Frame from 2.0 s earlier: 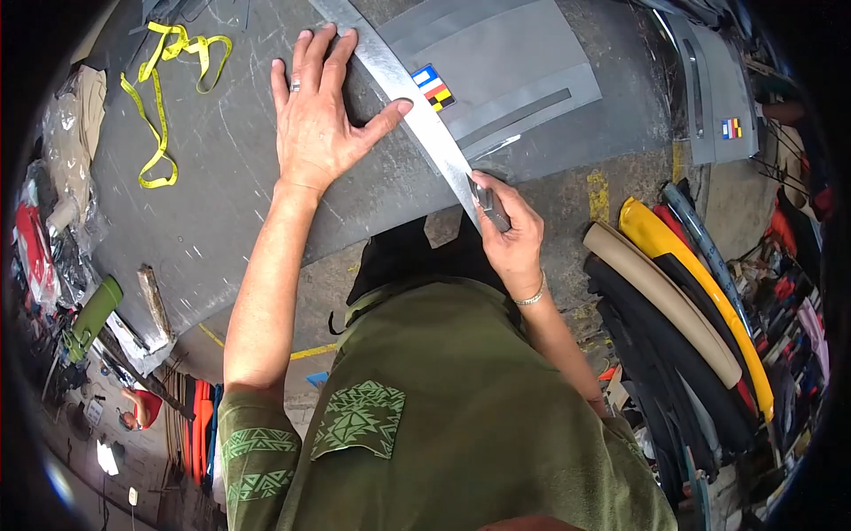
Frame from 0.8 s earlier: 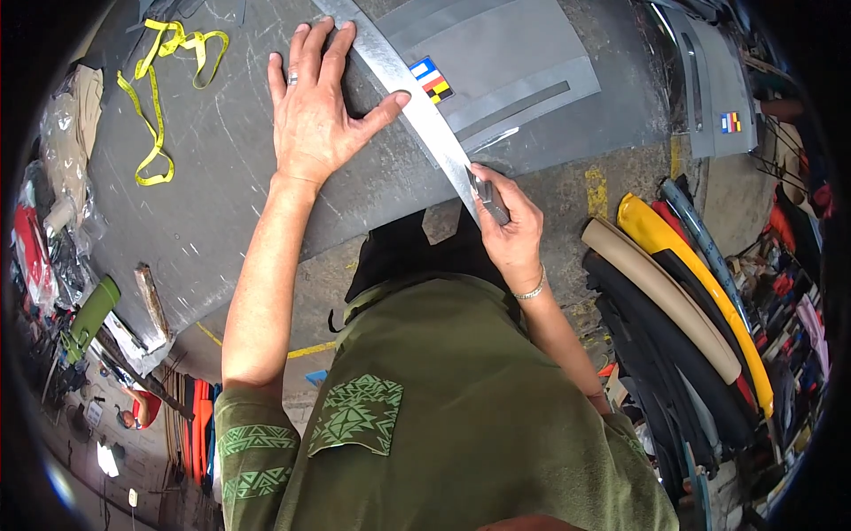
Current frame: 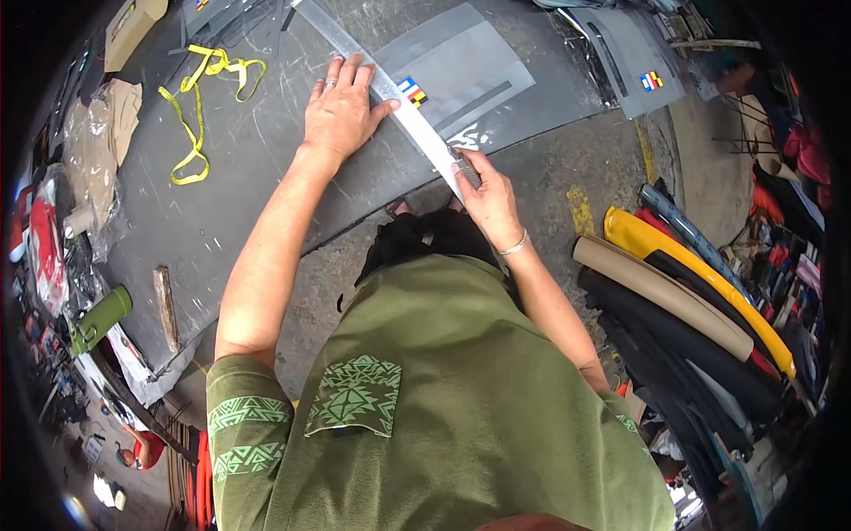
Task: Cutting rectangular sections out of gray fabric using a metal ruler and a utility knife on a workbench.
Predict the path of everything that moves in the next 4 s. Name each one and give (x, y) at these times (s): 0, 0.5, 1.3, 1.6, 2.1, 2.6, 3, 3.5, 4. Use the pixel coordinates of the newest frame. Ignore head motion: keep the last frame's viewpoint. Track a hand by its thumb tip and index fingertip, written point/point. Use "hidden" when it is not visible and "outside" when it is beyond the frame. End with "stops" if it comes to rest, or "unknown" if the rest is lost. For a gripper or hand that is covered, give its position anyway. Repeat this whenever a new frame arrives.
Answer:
long metal ruler: (396, 104) (399, 122) (403, 108) (407, 113) (404, 109) stops
utility knife: (468, 170) (497, 163) (413, 88) (448, 68) (410, 85) (404, 84) (405, 87) (401, 83) (399, 82)
left hand: (398, 103)/(372, 64) (388, 101)/(366, 67) (398, 112)/(380, 73) (369, 106)/(378, 74) (406, 115)/(382, 74) unknown
right hand: (458, 171)/(463, 146) (487, 166)/(490, 147) (432, 114)/(421, 74) (451, 84)/(451, 48) (426, 104)/(415, 69) (421, 103)/(407, 69) (424, 107)/(407, 73) (424, 103)/(403, 71) (420, 100)/(399, 68)

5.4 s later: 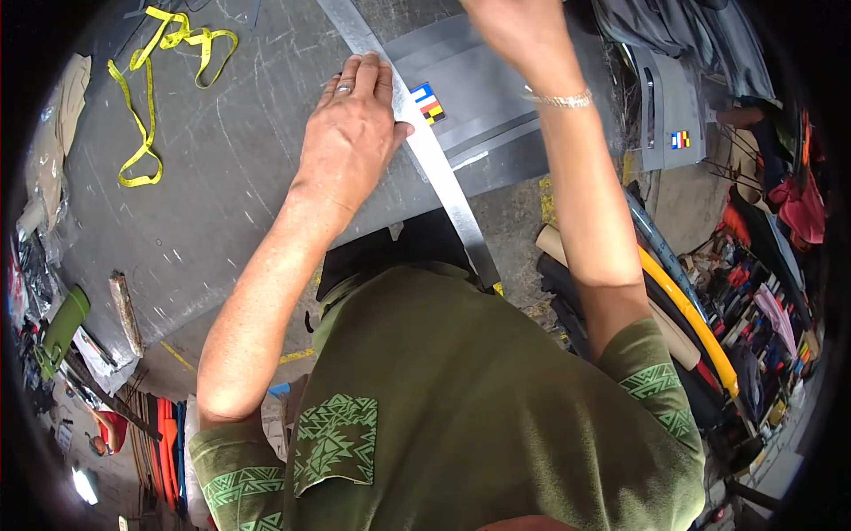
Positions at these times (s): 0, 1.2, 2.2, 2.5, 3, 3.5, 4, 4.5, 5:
long metal ruler: (411, 119) (415, 129) (417, 134) (417, 135) (417, 135) (418, 136) (418, 140) (406, 120) (469, 28)
utility knife: hidden (389, 46) hidden hidden hidden hidden hidden (496, 102) (558, 153)
right hand: outside outside outside outside outside outside outside (454, 123)/(488, 119) (528, 162)/(561, 155)

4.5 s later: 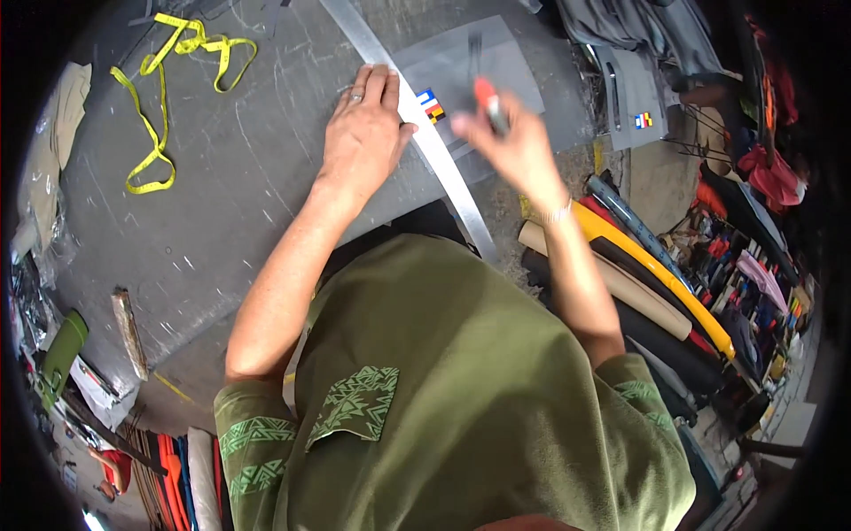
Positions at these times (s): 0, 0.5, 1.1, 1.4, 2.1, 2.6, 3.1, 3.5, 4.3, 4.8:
long metal ruler: (418, 119) (463, 41) outside (498, 15) stops
utility knife: (489, 102) (537, 144) (521, 36) (545, 57) stops
gray fabric panel with flag patch: (459, 86) (459, 86) (409, 94) (376, 167) (351, 193) (288, 154) (301, 144) (295, 145) (342, 113) (342, 113)
narrow gray fabric strip: hidden hidden hidden hidden (317, 136) (584, 75) hidden hidden hidden hidden
left hand: (410, 118)/(396, 76) (380, 67)/(338, 39) (316, 96)/(311, 77) (289, 127)/(277, 86) (286, 139)/(271, 106) (210, 141)/(189, 127) (216, 146)/(208, 136) (208, 141)/(208, 128) (241, 148)/(219, 131) unknown
right hand: (456, 121)/(482, 118) (516, 155)/(542, 147) (501, 56)/(528, 24) (364, 140)/(343, 99) (340, 140)/(345, 124) (636, 51)/(630, 44) outside (372, 84)/(382, 58) (487, 166)/(525, 138) (468, 175)/(516, 136)

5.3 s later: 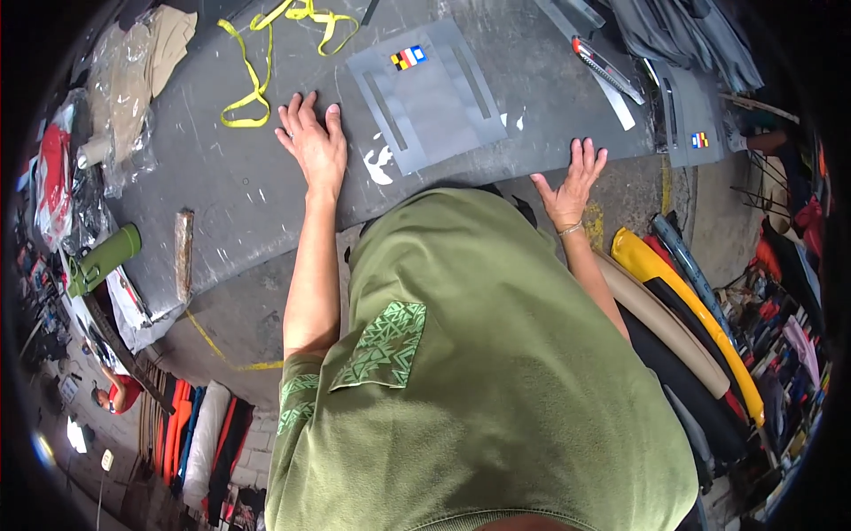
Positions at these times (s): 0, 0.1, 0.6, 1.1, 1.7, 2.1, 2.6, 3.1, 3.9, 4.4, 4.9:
gray fabric panel with flag patch: (425, 96) (425, 96) (432, 108) outside outside (490, 40) (481, 73) (489, 107) (708, 181) (699, 148) (700, 114)
left hand: (340, 105)/(317, 90) (353, 87)/(332, 69) (411, 83)/(393, 30) (374, 10)/outside (352, 65)/outside (409, 110)/(408, 83) (414, 118)/(398, 90) (459, 169)/(465, 148) (642, 70)/(634, 80) (660, 18)/(645, 42) outside/(667, 30)
right hand: (534, 173)/(580, 140) (533, 172)/(580, 140) (525, 170)/(569, 137) (526, 143)/(537, 122) (637, 75)/(682, 22) (592, 102)/(597, 83) (505, 164)/(496, 177) (511, 153)/(512, 157) (700, 219)/(707, 212) (696, 183)/(700, 173) (702, 144)/(702, 133)

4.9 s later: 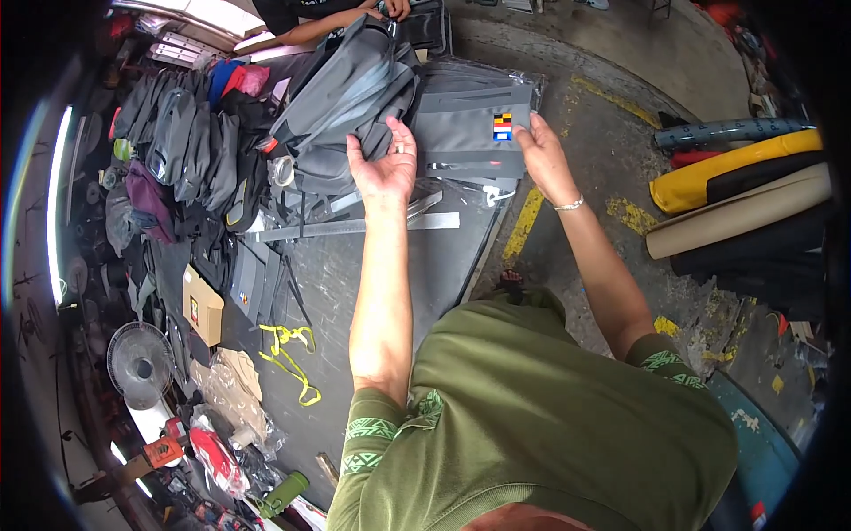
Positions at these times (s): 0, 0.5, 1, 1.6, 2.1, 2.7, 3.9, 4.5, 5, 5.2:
long metal ruler: (346, 227) (346, 227) (346, 227) (346, 227) (346, 227) (346, 227) (346, 227) (357, 223) (357, 236) (356, 241)
utility knife: (423, 206) (423, 206) (423, 206) (423, 206) (418, 196) (464, 272) (475, 221) (422, 197) (450, 239) (461, 256)
gray fabric panel with flag patch: (250, 279) (250, 279) (250, 279) (250, 279) (250, 279) (257, 279) (335, 316) (378, 339) (411, 318) (408, 310)
left hand: (349, 137)/(392, 123) (409, 166)/(437, 169) (362, 285)/(379, 274) (350, 372)/(360, 359) (302, 369)/(307, 359) (266, 297)/(266, 299) (351, 343)/(350, 327) (388, 339)/(357, 329) (413, 292)/(373, 282) (400, 289)/(374, 278)
right hand: (519, 127)/(511, 116) (513, 133)/(529, 119) (552, 142)/(552, 133) (428, 231)/(421, 216) (442, 206)/(420, 183) (458, 265)/(461, 253) (491, 242)/(494, 224) (429, 216)/(432, 185) (447, 216)/(454, 199) (452, 224)/(470, 210)

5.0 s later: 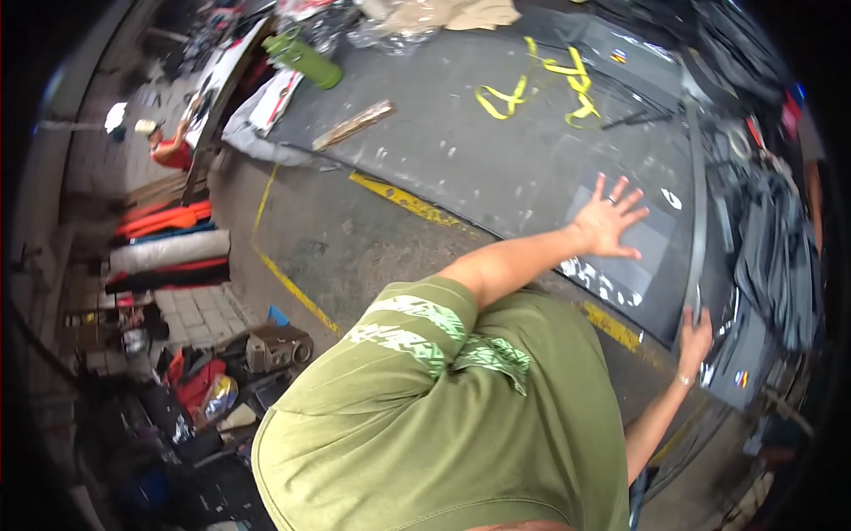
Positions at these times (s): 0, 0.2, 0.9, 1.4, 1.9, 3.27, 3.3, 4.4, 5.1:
long metal ruler: (699, 212) (702, 216) (641, 267) (638, 276) (632, 275) (632, 277) (634, 276) (640, 271) (642, 269)
utility knife: (677, 302) (662, 312) (603, 345) (610, 339) (630, 318) (630, 320) (629, 322) (631, 323) (665, 257)
gray fabric panel with flag patch: (614, 250) (622, 246) (618, 239) (616, 232) (612, 236) stops
left hand: (640, 256)/(647, 208) (643, 242)/(651, 211) (634, 228)/(640, 191) (652, 238)/(669, 214) (655, 241)/(668, 208) (653, 244)/(668, 210) (653, 244)/(668, 210) (654, 248)/(668, 210) (647, 264)/(669, 214)
right hand: (694, 304)/(701, 309) (693, 313)/(692, 324) (603, 337)/(598, 356) (609, 331)/(603, 343) (626, 306)/(617, 315) (624, 307)/(617, 317) (625, 308)/(617, 318) (626, 310)/(620, 322) (655, 279)/(677, 259)

